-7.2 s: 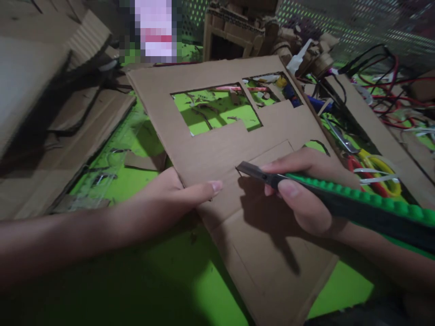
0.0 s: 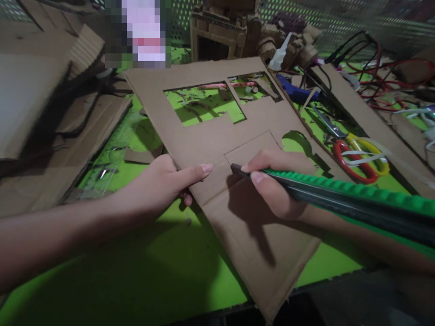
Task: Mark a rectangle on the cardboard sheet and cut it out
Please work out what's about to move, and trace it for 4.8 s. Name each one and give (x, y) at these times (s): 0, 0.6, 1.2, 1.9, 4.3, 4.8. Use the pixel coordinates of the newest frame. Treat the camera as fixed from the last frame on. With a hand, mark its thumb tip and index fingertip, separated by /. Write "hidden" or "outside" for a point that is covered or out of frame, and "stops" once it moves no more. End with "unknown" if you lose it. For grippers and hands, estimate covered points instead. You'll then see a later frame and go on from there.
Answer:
cardboard sheet with cut-outs: (238, 165) (241, 170) hidden (309, 178) (230, 163) (230, 165)
green and black utility knife: (340, 197) (360, 163) hidden hidden hidden (333, 185)
left hand: (218, 172)/(195, 195) (214, 177)/(200, 187) (218, 123)/(255, 58) unknown
right hand: (245, 178)/(250, 191) (255, 159)/(251, 170) outside/(363, 48) (345, 55)/(314, 93) unknown

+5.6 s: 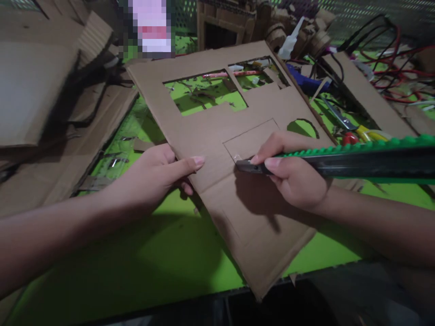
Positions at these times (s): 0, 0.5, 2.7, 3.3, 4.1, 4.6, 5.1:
cardboard sheet with cut-outs: (238, 154) (238, 154) (241, 182) (230, 185) (242, 188) (241, 186) (248, 182)
green and black utility knife: (343, 163) (344, 157) outside hidden (325, 117) (301, 127) (339, 124)
left hand: (210, 165)/(192, 183) (211, 166)/(197, 179) (193, 160)/(184, 148) (194, 122)/(189, 118) (209, 137)/(191, 134) (209, 137)/(190, 140) (195, 110)/(195, 123)
right hand: (258, 158)/(262, 178) (248, 159)/(261, 177) (323, 132)/(324, 144) (331, 120)/(326, 129) (256, 121)/(254, 128) (255, 127)/(251, 131) (255, 126)/(252, 134)

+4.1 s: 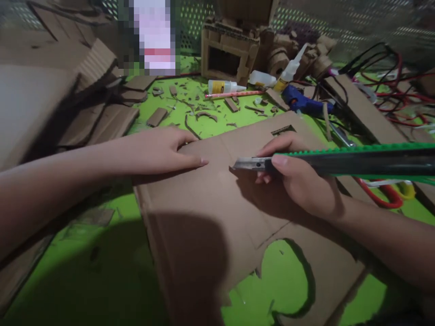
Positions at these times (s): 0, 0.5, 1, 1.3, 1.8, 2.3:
cardboard sheet with cut-outs: (245, 217) (244, 215) (252, 215) (257, 211) (263, 215) (251, 202)
green and black utility knife: (343, 162) (315, 168) (358, 169) (342, 158) (351, 146) (357, 162)
left hand: (210, 162)/(192, 154) (211, 161)/(191, 160) (197, 138)/(196, 145) (193, 134)/(193, 133) (190, 219)/(201, 195) (193, 199)/(194, 202)
right hand: (262, 154)/(261, 162) (261, 161)/(256, 163) (261, 158)/(258, 166) (265, 153)/(262, 163) (274, 140)/(267, 150) (267, 148)/(261, 150)

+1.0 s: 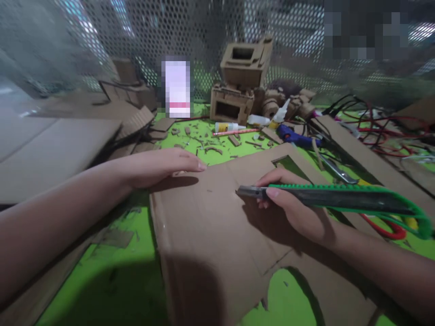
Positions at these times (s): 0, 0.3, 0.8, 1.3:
cardboard sheet with cut-outs: (255, 240) (259, 235) (261, 238) (252, 225)
green and black utility knife: (333, 199) (321, 190) (326, 180) (332, 193)
left hand: (207, 170)/(205, 174) (205, 169)/(204, 166) (204, 237)/(209, 219) (205, 222)/(204, 224)
right hand: (259, 188)/(256, 194) (262, 184)/(260, 191) (267, 174)/(263, 181) (263, 179)/(259, 180)

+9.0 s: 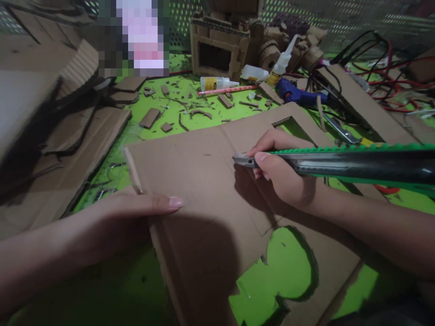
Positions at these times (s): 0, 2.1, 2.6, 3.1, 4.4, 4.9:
left hand: (186, 205)/(195, 199) (189, 203)/(189, 200) (187, 201)/(185, 199) (182, 206)/(187, 198) (193, 202)/(192, 204) (190, 202)/(193, 198)

